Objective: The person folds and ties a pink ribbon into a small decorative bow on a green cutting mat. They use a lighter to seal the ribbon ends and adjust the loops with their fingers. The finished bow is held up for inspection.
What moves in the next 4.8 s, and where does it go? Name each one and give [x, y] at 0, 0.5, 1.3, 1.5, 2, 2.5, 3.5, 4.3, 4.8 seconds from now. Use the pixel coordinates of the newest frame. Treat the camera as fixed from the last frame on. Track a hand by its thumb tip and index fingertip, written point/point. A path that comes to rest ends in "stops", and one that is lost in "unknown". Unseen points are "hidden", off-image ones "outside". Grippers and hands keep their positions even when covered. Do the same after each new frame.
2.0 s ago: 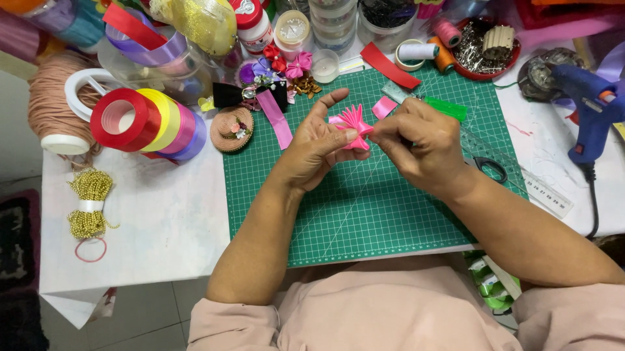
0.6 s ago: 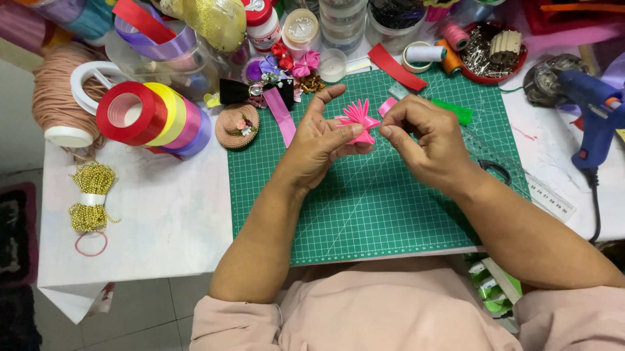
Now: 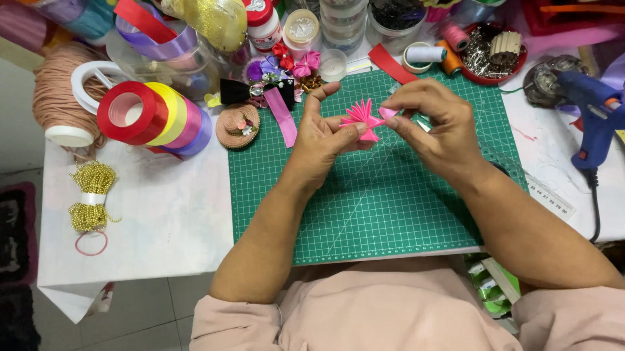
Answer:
pink folded ribbon bow: [362, 120] [368, 121] [364, 117] [370, 116] [360, 115] [359, 113] [318, 93] [336, 100] [361, 113]
left hand: [367, 128]/[340, 88] [370, 133]/[341, 90] [368, 127]/[337, 90] [372, 129]/[339, 89] [367, 124]/[335, 91] [366, 124]/[335, 92] [321, 97]/[285, 76] [342, 104]/[330, 84] [368, 120]/[360, 98]
right hand: [384, 115]/[383, 105] [363, 131]/[369, 131] [369, 126]/[372, 128] [371, 130]/[372, 134] [364, 124]/[368, 128] [365, 120]/[367, 129] [585, 185]/[590, 189] [391, 99]/[391, 94] [365, 105]/[365, 103]

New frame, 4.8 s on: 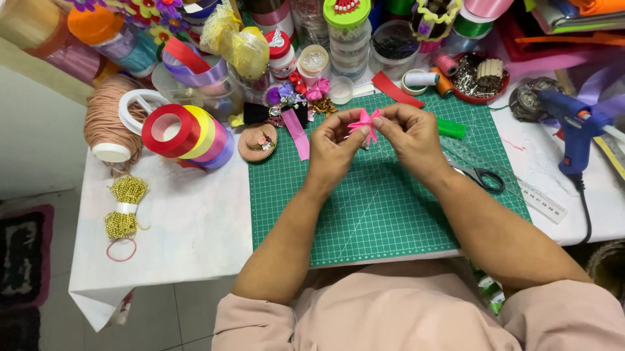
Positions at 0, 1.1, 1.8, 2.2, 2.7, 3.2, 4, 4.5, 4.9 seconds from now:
left hand: [371, 130]/[364, 112] [365, 125]/[365, 120] [359, 125]/[361, 119] [368, 128]/[367, 115] [376, 130]/[371, 119] [371, 127]/[370, 117] [369, 126]/[371, 119] [370, 128]/[370, 121] [374, 128]/[369, 108]
right hand: [368, 117]/[368, 115] [372, 127]/[371, 123] [380, 122]/[379, 116] [380, 129]/[379, 122] [376, 127]/[374, 123] [376, 120]/[374, 118] [374, 124]/[373, 121] [378, 124]/[375, 123] [372, 129]/[371, 129]

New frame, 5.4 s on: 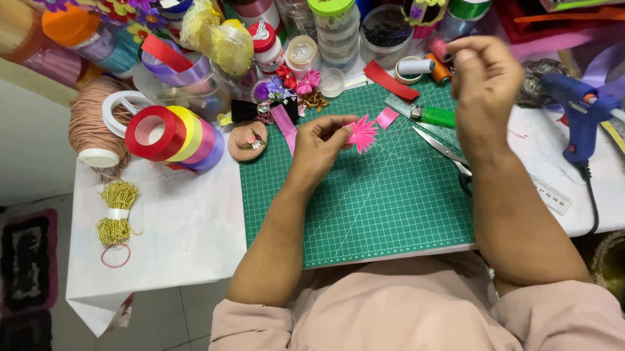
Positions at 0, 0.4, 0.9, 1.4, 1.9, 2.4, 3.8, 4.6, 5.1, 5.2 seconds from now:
pink folded ribbon bow: [361, 134] [366, 150] [347, 124] [357, 110] [363, 106] [363, 108] [346, 105] [356, 103] stops
left hand: [352, 128]/[359, 118] [359, 139]/[366, 134] [333, 120]/[336, 98] [344, 115]/[345, 107] [360, 120]/[359, 116] [361, 120]/[362, 117] [340, 118]/[340, 116] [351, 117]/[353, 116] stops
right hand: [462, 50]/[449, 50] [584, 20]/[569, 15] [574, 36]/[566, 36] [360, 130]/[361, 117] [362, 120]/[362, 118] [365, 119]/[366, 120] [603, 77]/[577, 62] [366, 126]/[363, 116] stops

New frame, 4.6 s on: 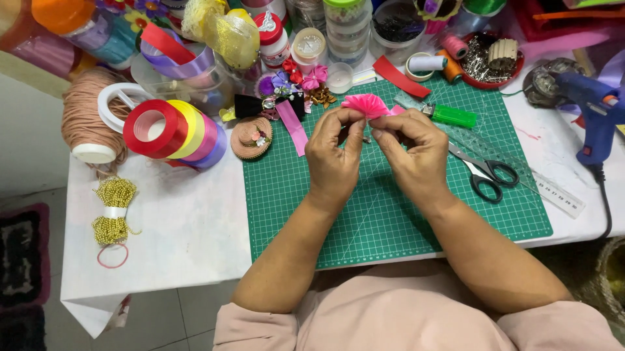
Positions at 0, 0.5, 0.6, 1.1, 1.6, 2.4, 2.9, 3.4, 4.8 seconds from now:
right hand: [375, 129]/[373, 119] [374, 126]/[371, 119] [375, 126]/[372, 118] [373, 128]/[370, 120] [369, 126]/[369, 121] [362, 124]/[368, 121] [368, 129]/[371, 122] [378, 119]/[374, 120] [372, 112]/[368, 112]

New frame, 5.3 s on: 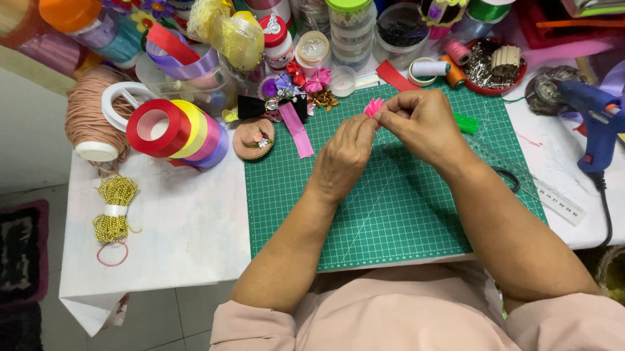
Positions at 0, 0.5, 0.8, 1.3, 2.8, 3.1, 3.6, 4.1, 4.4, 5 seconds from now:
sewing needle with thread: hidden hidden hidden hidden hidden [388, 119] [377, 127] stops
right hand: [379, 115]/[377, 118] [376, 117]/[381, 121] [391, 95]/[388, 103] [374, 114]/[376, 112] [624, 101]/[572, 126] [397, 131]/[395, 124] [383, 133]/[379, 127] [385, 133]/[379, 125] [386, 134]/[379, 128] [381, 131]/[376, 125]

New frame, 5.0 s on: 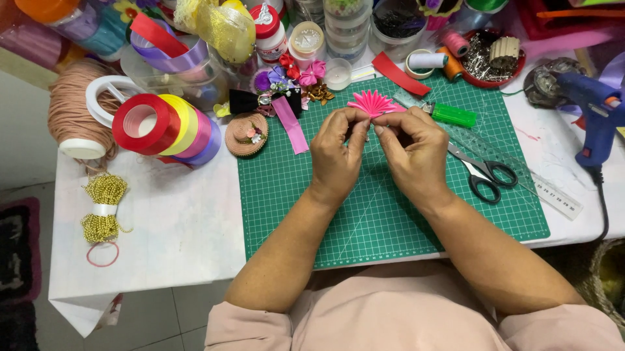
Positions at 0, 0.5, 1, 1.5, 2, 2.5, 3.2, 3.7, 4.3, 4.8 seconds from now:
pink folded ribbon bow: [372, 103] [371, 103] [373, 104] [374, 109] [372, 107] [373, 108] [376, 110] [378, 114] [382, 122] [360, 117]
left hand: [363, 119]/[366, 118] [362, 118]/[365, 117] [364, 119]/[367, 118] [370, 123]/[376, 123] [372, 123]/[377, 124] [373, 125]/[378, 126] [370, 129]/[370, 122] [368, 129]/[370, 126] [367, 124]/[365, 113] [364, 117]/[359, 108]
right hand: [378, 126]/[372, 119] [374, 126]/[376, 122] [380, 118]/[399, 121] [386, 108]/[383, 110] [381, 112]/[381, 109] [379, 111]/[379, 114] [621, 33]/[597, 30] unknown

